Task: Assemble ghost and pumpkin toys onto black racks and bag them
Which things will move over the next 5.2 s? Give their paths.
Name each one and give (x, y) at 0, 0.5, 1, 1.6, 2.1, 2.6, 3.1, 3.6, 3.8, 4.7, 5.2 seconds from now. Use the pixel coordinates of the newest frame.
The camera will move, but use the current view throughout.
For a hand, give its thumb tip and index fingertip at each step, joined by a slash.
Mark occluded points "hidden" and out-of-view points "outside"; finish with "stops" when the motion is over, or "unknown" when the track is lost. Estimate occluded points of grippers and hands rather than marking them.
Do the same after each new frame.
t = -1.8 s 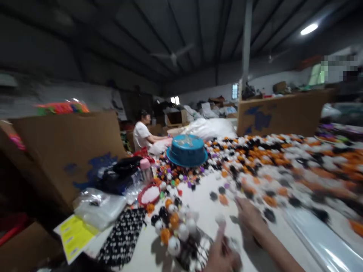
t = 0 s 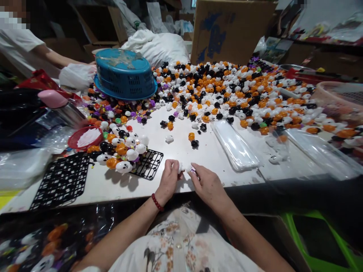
white ghost toy: (183, 167) (182, 169) (184, 170) (194, 159) hidden hidden hidden hidden hidden hidden hidden
black ghost toy shell: (195, 144) (195, 144) (195, 144) (195, 144) (193, 143) (178, 140) (176, 137) (185, 140) stops
orange-topped toy stick: hidden hidden hidden hidden hidden hidden (184, 130) (190, 139) (190, 138) (189, 141) (190, 143)
white-topped toy stick: (191, 170) (189, 172) (192, 174) (199, 161) hidden hidden hidden hidden hidden hidden hidden
right hand: (191, 172)/(188, 167) (189, 174)/(185, 174) (190, 174)/(189, 171) (200, 160)/(199, 160) (204, 137)/(201, 135) (187, 106)/(191, 105) (185, 129)/(183, 125) (194, 141)/(190, 134) (194, 142)/(190, 132) (191, 141)/(188, 139) (192, 143)/(188, 141)

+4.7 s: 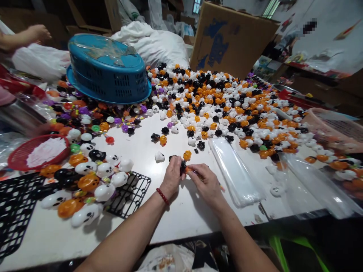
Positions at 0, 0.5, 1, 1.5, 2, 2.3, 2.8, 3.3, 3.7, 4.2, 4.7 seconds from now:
orange-topped toy stick: (188, 170) (188, 172) (194, 174) (189, 170) (190, 174) (188, 170) (192, 172) (197, 171) (196, 172) (198, 176) (198, 176)
left hand: (181, 157)/(184, 165) (181, 157)/(182, 165) (184, 160)/(182, 169) (180, 157)/(182, 166) (184, 158)/(184, 169) (180, 157)/(182, 166) (181, 158)/(184, 163) (189, 163)/(190, 165) (196, 173)/(199, 172) (198, 176)/(198, 176) (197, 173)/(195, 176)
right hand: (191, 172)/(187, 167) (191, 173)/(185, 168) (186, 171)/(188, 172) (189, 172)/(186, 165) (187, 172)/(186, 173) (190, 167)/(184, 171) (191, 175)/(191, 164) (198, 175)/(197, 167) (203, 179)/(195, 167) (198, 180)/(195, 173) (195, 181)/(195, 174)

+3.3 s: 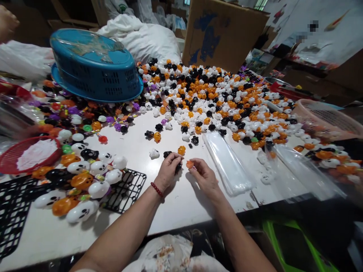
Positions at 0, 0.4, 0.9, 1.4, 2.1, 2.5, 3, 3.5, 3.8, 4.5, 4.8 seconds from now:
black ghost toy shell: (178, 166) hidden hidden hidden (180, 169) (180, 170) (179, 172) (184, 175) (181, 172) (188, 177) (187, 185)
orange-topped toy stick: (190, 165) (189, 166) (191, 169) (191, 170) (187, 173) (186, 173) (185, 177) (192, 179) (190, 174) (194, 182) (191, 193)
left hand: (182, 158)/(183, 160) (189, 167)/(192, 166) (191, 170)/(191, 170) (190, 167)/(189, 170) (178, 154)/(182, 165) (177, 155)/(181, 164) (180, 156)/(182, 167) (188, 161)/(186, 173) (186, 157)/(183, 167) (187, 159)/(188, 177) (187, 170)/(188, 189)
right hand: (191, 168)/(190, 161) (196, 172)/(188, 161) (191, 174)/(188, 167) (188, 174)/(188, 168) (189, 173)/(185, 171) (188, 175)/(183, 170) (187, 178)/(185, 178) (183, 178)/(188, 177) (187, 175)/(189, 173) (196, 184)/(195, 188) (189, 193)/(190, 199)

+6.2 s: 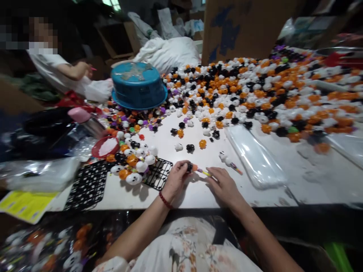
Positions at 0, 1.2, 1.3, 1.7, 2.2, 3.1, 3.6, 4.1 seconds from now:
black ghost toy shell: (189, 166) (173, 173) (173, 174) (167, 179) (153, 177) (147, 181) (146, 180) hidden
orange-topped toy stick: (198, 169) (181, 179) (180, 180) hidden hidden hidden hidden hidden
left hand: (188, 164)/(188, 163) (173, 180)/(173, 174) (172, 181)/(171, 174) (156, 197)/(156, 190) (151, 192)/(154, 186) (147, 193)/(137, 184) (149, 186)/(140, 178) unknown
right hand: (208, 177)/(205, 169) (185, 182)/(182, 182) (183, 183)/(181, 183) (166, 187)/(166, 188) (152, 185)/(152, 185) (155, 187)/(153, 187) (152, 186)/(151, 185) (232, 165)/(233, 164)

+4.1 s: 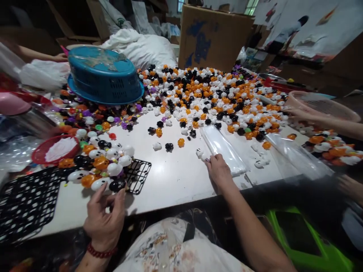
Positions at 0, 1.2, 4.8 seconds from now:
white ghost toy: (200, 153) (133, 171) (128, 170)
right hand: (210, 161)/(211, 161) (135, 179)/(131, 180) (130, 94)/(134, 95)

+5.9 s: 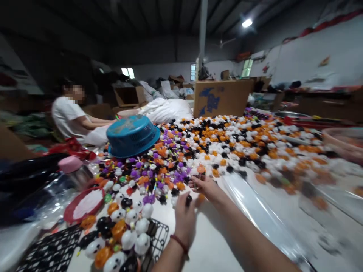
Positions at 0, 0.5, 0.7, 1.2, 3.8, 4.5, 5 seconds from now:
black ghost toy shell: (188, 200) (198, 222) (203, 233) (209, 248) hidden hidden hidden
white ghost toy shell: (177, 202) (177, 202) (177, 202) (177, 202) (180, 195) (207, 264) outside
orange and white toy sticks: (199, 178) (236, 235) (235, 259) (236, 267) (228, 257) outside outside
right hand: (191, 178)/(191, 180) (223, 232)/(226, 244) (226, 257)/(228, 269) (228, 268)/outside (223, 264)/(216, 245) outside outside

